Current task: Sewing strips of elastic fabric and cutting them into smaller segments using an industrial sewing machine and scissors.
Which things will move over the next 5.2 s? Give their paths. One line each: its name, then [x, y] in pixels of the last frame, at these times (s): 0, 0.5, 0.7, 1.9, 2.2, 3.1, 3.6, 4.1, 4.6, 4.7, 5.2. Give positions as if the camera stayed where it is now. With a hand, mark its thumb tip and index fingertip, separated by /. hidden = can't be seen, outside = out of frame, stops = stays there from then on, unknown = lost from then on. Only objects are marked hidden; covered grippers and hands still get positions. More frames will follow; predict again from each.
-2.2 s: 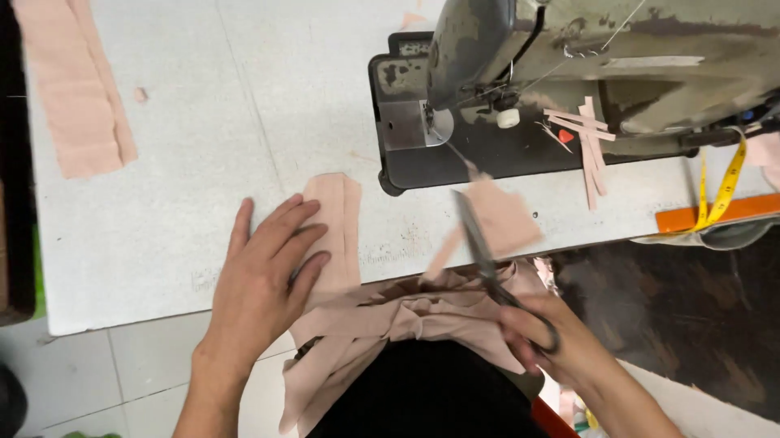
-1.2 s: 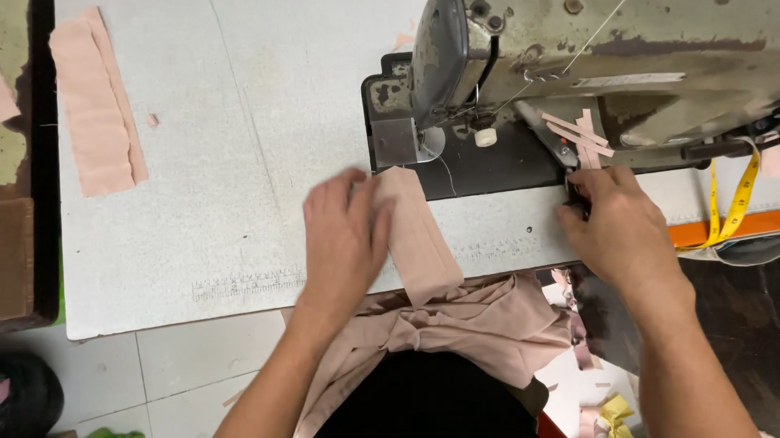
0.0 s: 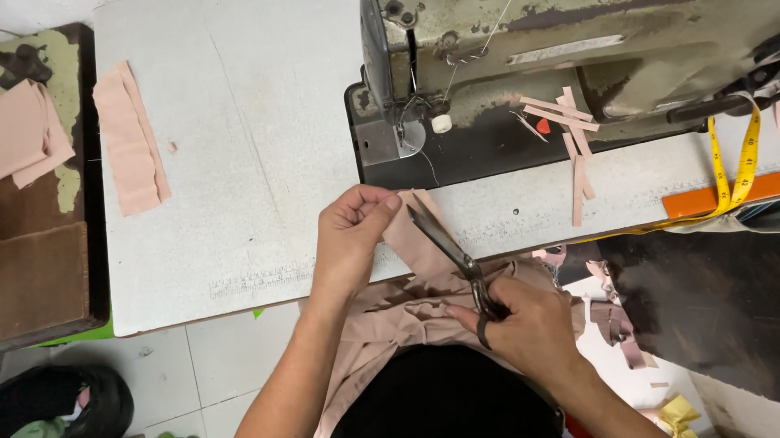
black-handled metal scissors: [467, 268] [462, 259] [462, 258] [546, 150] stops
wide pink fabric strip: [417, 241] [423, 243] [425, 244] [406, 219] [418, 195] [414, 193] [404, 191] [407, 193] stops
left hand: [395, 199]/[395, 204] [404, 205]/[406, 210] [406, 206]/[407, 211] [367, 169]/[368, 156] [374, 166]/[385, 152] [404, 156]/[394, 157] [382, 156]/[380, 163] [396, 157]/[386, 161] [397, 155]/[385, 158] [398, 155]/[386, 159] [397, 151]/[393, 154]
right hand: [450, 309]/[502, 317] [444, 299]/[502, 310] [450, 302]/[499, 315] [423, 223]/[427, 171] [434, 195]/[434, 159] [410, 179]/[420, 152] [415, 178]/[407, 178] [406, 172]/[403, 162] stops

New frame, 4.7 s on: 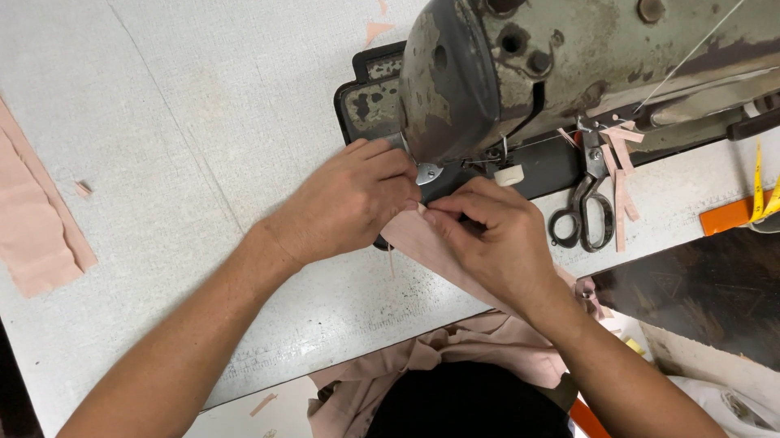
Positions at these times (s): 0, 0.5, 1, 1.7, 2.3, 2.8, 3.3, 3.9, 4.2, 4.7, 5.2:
wide pink fabric strip: [444, 255] [439, 253] [428, 243] [436, 272] [434, 263] [448, 273] [448, 278] [443, 276] [439, 272] [430, 278] [416, 288]
left hand: [425, 198]/[406, 200] [422, 191]/[414, 192] [413, 192]/[406, 192] [422, 204]/[426, 184] [401, 169]/[404, 146] [425, 202]/[430, 185] [421, 195]/[431, 175] [424, 203]/[433, 185] [417, 205]/[427, 184] [460, 341]/[457, 320] [463, 371]/[447, 356]
right hand: [427, 214]/[428, 205] [429, 212]/[432, 210] [438, 210]/[431, 210] [438, 248]/[429, 216] [435, 228]/[427, 196] [438, 212]/[438, 183] [460, 158]/[484, 169] [701, 145]/[675, 155] [473, 346]/[481, 346] [485, 389]/[480, 384] [450, 300]/[434, 308]

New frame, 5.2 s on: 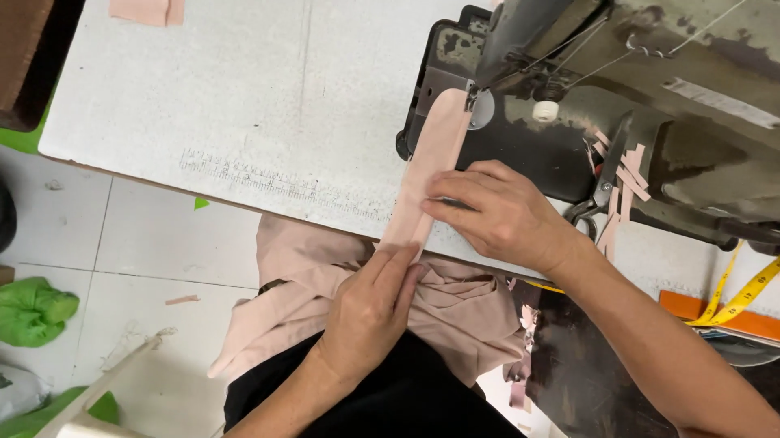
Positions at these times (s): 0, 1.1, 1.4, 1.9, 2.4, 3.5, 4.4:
wide pink fabric strip: [424, 176] [436, 188] [443, 184] [445, 181] [449, 173] [466, 100] [478, 35]
left hand: [420, 266]/[416, 245] [427, 275]/[429, 282] [437, 235]/[440, 222] [434, 233]/[445, 220] [446, 228]/[456, 205] [446, 179]/[462, 167] [455, 114]/[474, 88]
right hand: [443, 206]/[428, 204] [440, 260]/[433, 242] [437, 266]/[431, 262] [440, 266]/[434, 260] [445, 254]/[439, 248] [454, 211]/[457, 184] [468, 158]/[473, 123]

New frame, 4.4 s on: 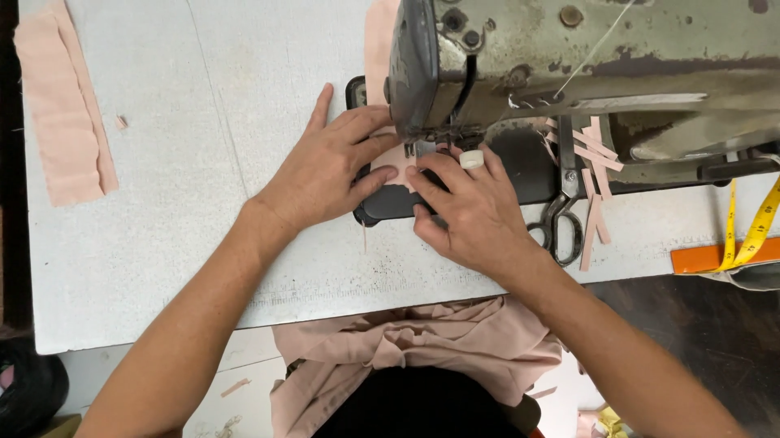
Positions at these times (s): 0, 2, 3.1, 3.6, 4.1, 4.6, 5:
black-handled metal scissors: [568, 189] [568, 189] [372, 306] [364, 289] [373, 290] [519, 229] [519, 229]
wide pink fabric strip: [380, 91] [283, 125] [217, 301] [210, 300] [213, 302] [302, 369] [661, 298]
wide pink fabric strip: [65, 107] [65, 107] [65, 107] [65, 107] [65, 107] [65, 107] [111, 126]
left hand: [390, 169]/[399, 137] [211, 77]/[152, 44] [291, 266]/[278, 248] [286, 266]/[275, 250] [299, 278]/[282, 258] [362, 377]/[376, 357] [325, 283]/[308, 233]
right hand: [419, 206]/[410, 172] outside [380, 358]/[381, 294] [371, 349]/[374, 286] [393, 342]/[383, 287] [468, 348]/[456, 278] [722, 298]/[712, 276]

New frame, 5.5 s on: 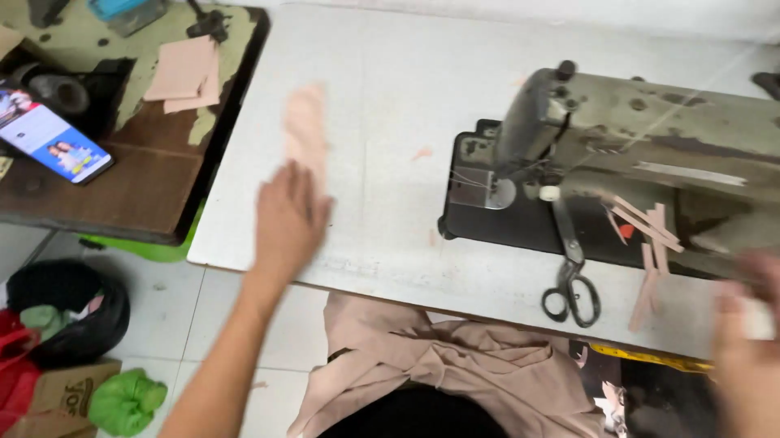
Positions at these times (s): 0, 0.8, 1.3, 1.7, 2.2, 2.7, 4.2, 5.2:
wide pink fabric strip: [307, 152] [372, 223] [419, 264] [444, 282] [443, 290] [444, 289] [407, 305] [385, 172]
left hand: [326, 199]/[306, 172] [391, 208]/[374, 198] [426, 259]/[418, 256] [413, 261]/[412, 264] [466, 301]/[423, 251] [415, 263]/[427, 272] [404, 282]/[410, 274] [446, 228]/[444, 233]
right hand: [723, 287]/[755, 257] [450, 291]/[459, 309] [430, 245]/[423, 255] [478, 272]/[484, 280] [467, 270]/[465, 271] [441, 291]/[441, 284] [412, 296]/[405, 292] [508, 211]/[511, 211]

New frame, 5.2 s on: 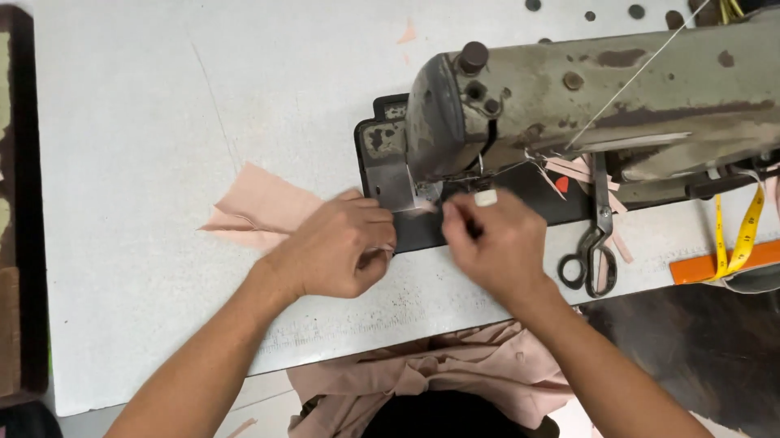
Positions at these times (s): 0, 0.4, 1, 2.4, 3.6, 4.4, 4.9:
wide pink fabric strip: [286, 217] [290, 224] [301, 233] [318, 227] [323, 222] stops
tiny pink fabric piece: [424, 206] [445, 209] [477, 213] [477, 213] hidden hidden hidden
left hand: [385, 258]/[385, 263] [395, 243]/[395, 249] [413, 229]/[412, 235] [416, 200]/[398, 181] [409, 212]/[416, 205] stops
right hand: [448, 214]/[451, 211] [430, 199]/[426, 198] [409, 245]/[403, 246] [418, 268]/[422, 235] [451, 196]/[452, 182] [423, 196]/[437, 198] [459, 218]/[447, 203]

